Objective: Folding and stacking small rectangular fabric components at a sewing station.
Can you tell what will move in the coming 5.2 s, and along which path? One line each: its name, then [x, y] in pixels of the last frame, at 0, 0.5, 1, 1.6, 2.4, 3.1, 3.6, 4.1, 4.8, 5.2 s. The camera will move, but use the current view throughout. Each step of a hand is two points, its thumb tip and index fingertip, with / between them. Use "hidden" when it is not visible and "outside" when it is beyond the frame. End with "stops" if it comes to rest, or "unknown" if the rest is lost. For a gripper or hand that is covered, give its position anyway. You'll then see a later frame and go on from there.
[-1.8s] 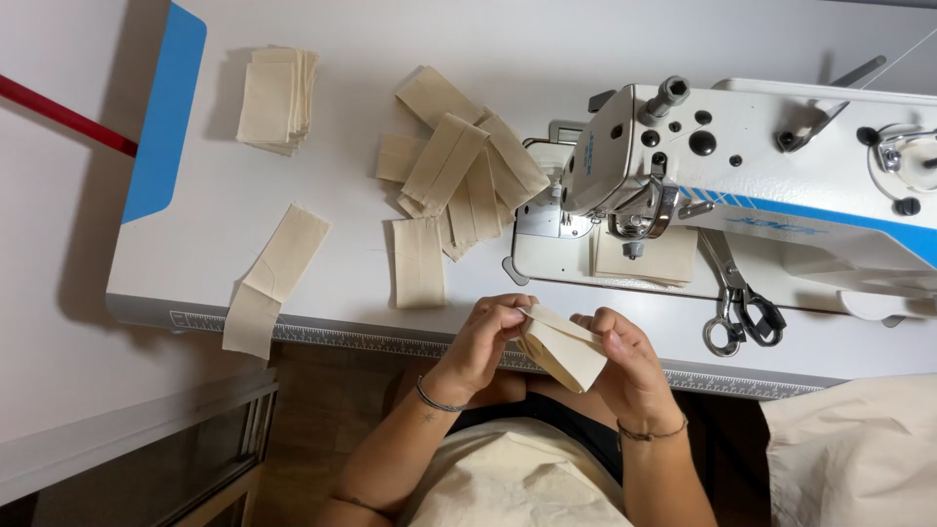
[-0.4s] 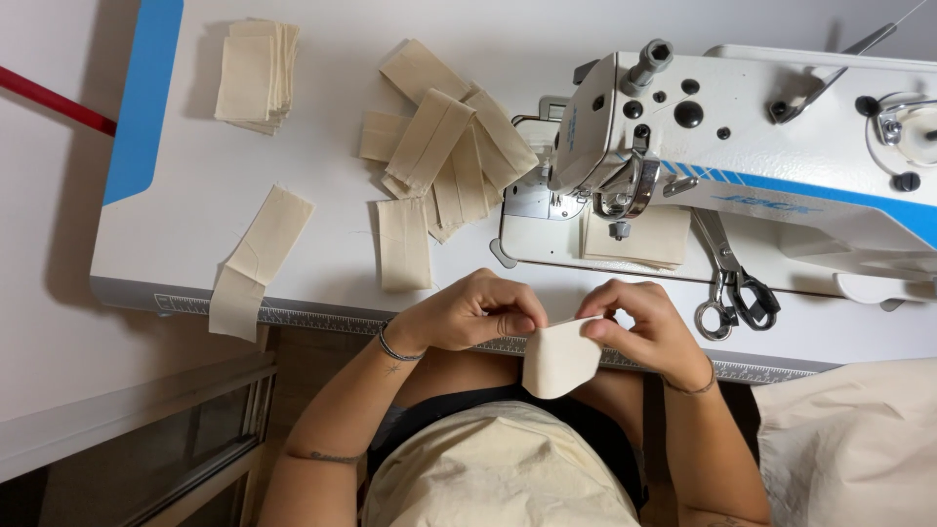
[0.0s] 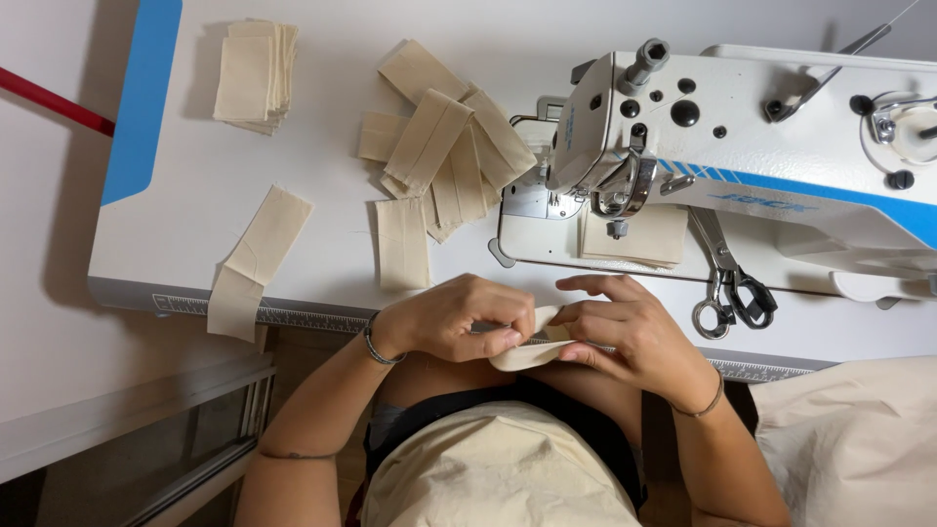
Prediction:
beige fabric piece: [533, 343] [531, 317] [549, 308] [549, 298] [627, 236] stops
beige fabric piece: [463, 187] [463, 187] [463, 187] [463, 187] [460, 187] [541, 269] [541, 291] [540, 296] [532, 321] [558, 300]
left hand: [528, 341]/[516, 349] [542, 316]/[531, 300] [556, 295]/[544, 286] [554, 312]/[542, 286] [473, 235]/[471, 219] [512, 290]/[507, 288] [539, 320]/[536, 297] [541, 307]/[541, 298] [524, 278]/[541, 257] [527, 288]/[516, 262]
right hand: [555, 353]/[576, 344] [570, 319]/[582, 315] [578, 310]/[602, 257] [594, 288]/[589, 288] [680, 224]/[706, 225] [532, 324]/[547, 286] [538, 321]/[541, 305] [543, 303]/[544, 300] [573, 303]/[554, 311] [591, 300]/[580, 300]

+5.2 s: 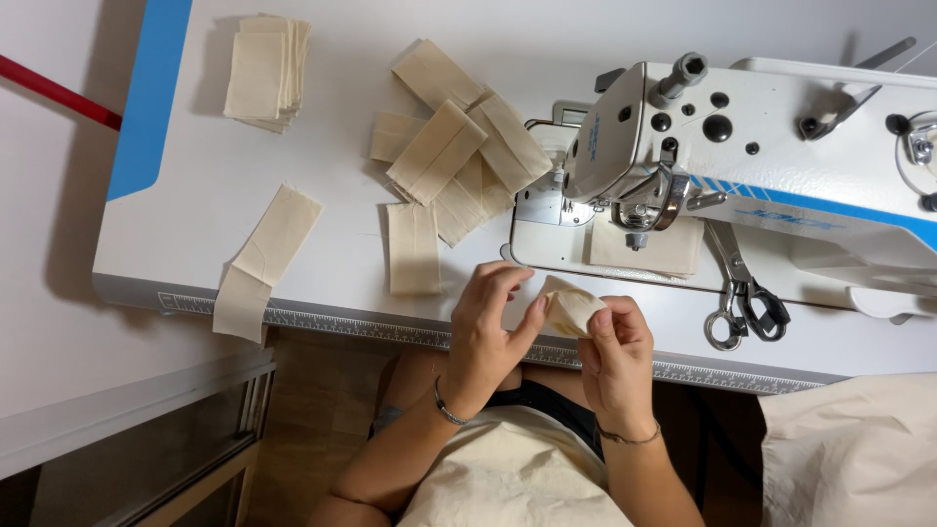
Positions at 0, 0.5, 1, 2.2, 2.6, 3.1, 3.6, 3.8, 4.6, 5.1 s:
beige fabric piece: [572, 307] [566, 325] [538, 357] [643, 243] stops
beige fabric piece: [511, 142] [511, 142] [511, 142] [511, 142] [509, 146] [531, 299] [541, 279] [544, 278] [578, 301] [564, 309]
left hand: [542, 296]/[532, 269] [533, 288]/[544, 293] [556, 338]/[540, 328] [516, 195]/[502, 166] [503, 184]/[501, 184] [504, 298]/[511, 318] [556, 312]/[542, 295] [553, 306]/[545, 302] [532, 312]/[541, 308] [529, 298]/[537, 283]
right hand: [604, 308]/[592, 307] [610, 315]/[596, 324] [571, 357]/[557, 353] [702, 230]/[719, 221] [641, 305]/[673, 299] [533, 339]/[554, 305] [562, 323]/[560, 301] [559, 328]/[562, 304] [613, 321]/[621, 320] [589, 330]/[583, 332]

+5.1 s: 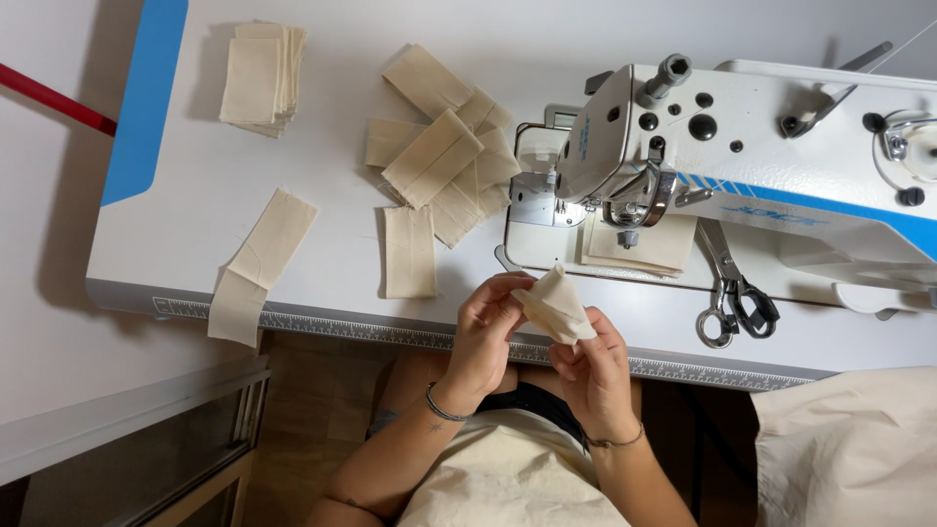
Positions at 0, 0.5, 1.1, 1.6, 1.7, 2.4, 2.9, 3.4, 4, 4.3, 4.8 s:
beige fabric piece: [556, 307] [562, 339] [558, 361] [570, 362] [557, 358] [565, 331] [529, 317] [552, 309] [568, 332] stops
left hand: [522, 298]/[530, 282] [533, 315]/[543, 322] [521, 298]/[515, 331] [528, 359]/[534, 369] [519, 362]/[527, 361] [546, 339]/[560, 286] [517, 280]/[516, 274] [523, 291]/[534, 280] [533, 317]/[508, 349] [535, 304]/[538, 324] [529, 312]/[559, 294]
right hand: [582, 328]/[576, 330] [595, 350]/[591, 353] [601, 355]/[594, 384] [649, 308]/[580, 273] [607, 325]/[566, 288] [599, 342]/[586, 281] [537, 376]/[540, 334] [605, 316]/[594, 270] [620, 310]/[601, 267] [597, 308]/[587, 300] [568, 309]/[597, 289]

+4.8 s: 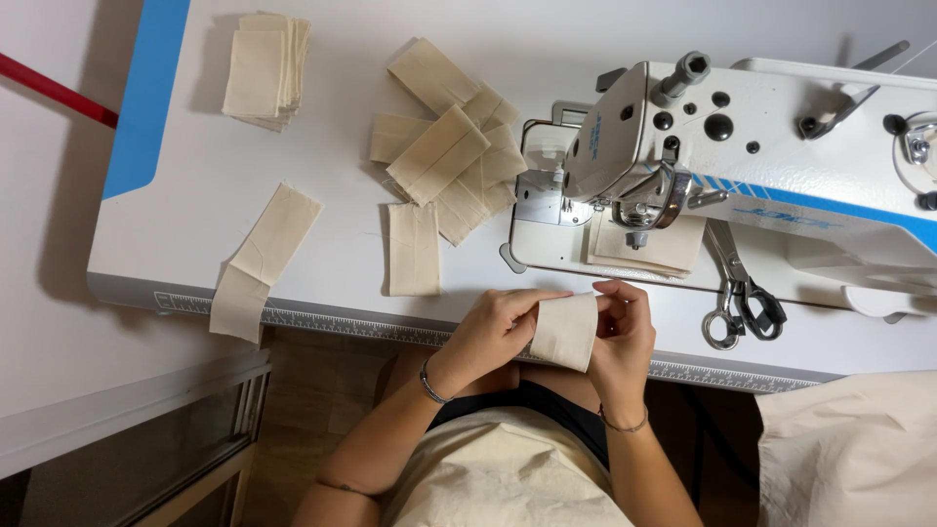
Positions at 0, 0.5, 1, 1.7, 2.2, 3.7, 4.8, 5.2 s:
beige fabric piece: [565, 331] [539, 296] [562, 308] [641, 243] stops
beige fabric piece: [461, 211] [461, 211] [461, 211] [456, 208] [448, 211] [554, 299] [540, 325] [541, 330]
left hand: [531, 313]/[562, 295] [497, 268]/[518, 234] [533, 281]/[529, 281] [504, 231]/[487, 207] [471, 219]/[464, 217] [555, 331]/[558, 307] [524, 284]/[530, 309] [517, 280]/[527, 308]
right hand: [570, 310]/[600, 290] [559, 327]/[561, 340] [599, 316]/[626, 271] [689, 238]/[696, 243] [587, 321]/[588, 318] [560, 311]/[568, 306] [578, 304]/[565, 322] [590, 307]/[565, 322]

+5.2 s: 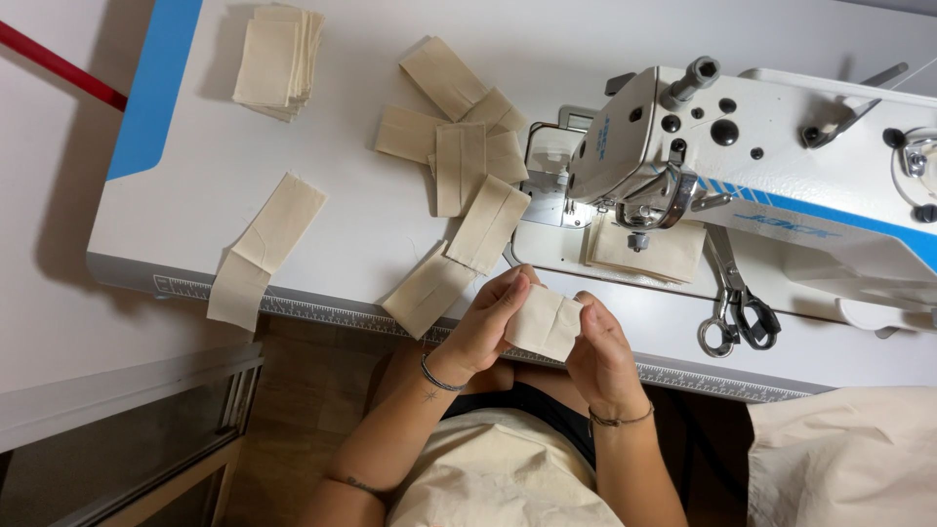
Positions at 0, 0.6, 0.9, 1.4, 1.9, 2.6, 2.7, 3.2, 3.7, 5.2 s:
beige fabric piece: [545, 322] [538, 332] [548, 346] [544, 336] [550, 337] [546, 345] [548, 343] [570, 323] [590, 346] [579, 307]
left hand: [524, 272]/[531, 302] [532, 287]/[527, 313] [551, 306]/[537, 331] [544, 292]/[533, 319] [538, 294]/[532, 322] [543, 322]/[529, 335] [554, 332]/[547, 330] [555, 321]/[564, 291] [545, 301]/[560, 311] [555, 299]/[553, 249]
right hand: [593, 305]/[567, 318] [633, 296]/[618, 308] [579, 310]/[576, 317] [558, 321]/[564, 321] [591, 313]/[594, 317] [554, 325]/[564, 291] [569, 330]/[568, 318] [601, 322]/[603, 323] [638, 337]/[637, 315] [612, 312]/[659, 266]

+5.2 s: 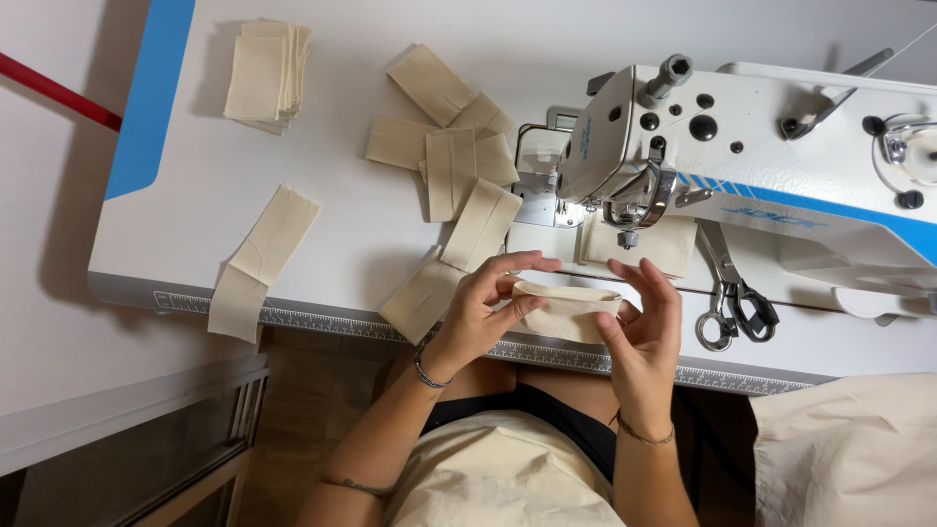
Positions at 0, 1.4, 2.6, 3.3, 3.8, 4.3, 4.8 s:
beige fabric piece: [565, 310] [568, 303] [652, 234] [663, 230] stops
beige fabric piece: [480, 227] [480, 227] [480, 227] [487, 223] [537, 268] [562, 298] [564, 331]
stack of beige fabric pieces: [638, 249] [638, 249] [649, 239] [660, 235] stops
left hand: [545, 302]/[541, 253] [520, 290]/[521, 281] [637, 301]/[620, 246] [479, 243]/[458, 225] [529, 303]/[540, 306] [566, 322]/[572, 308] [552, 309]/[555, 323]
right hand: [604, 313]/[648, 264] [606, 327]/[619, 322] [627, 256]/[645, 221] [604, 280]/[615, 263] [527, 314]/[573, 271] [585, 331]/[628, 301] [586, 322]/[567, 322]

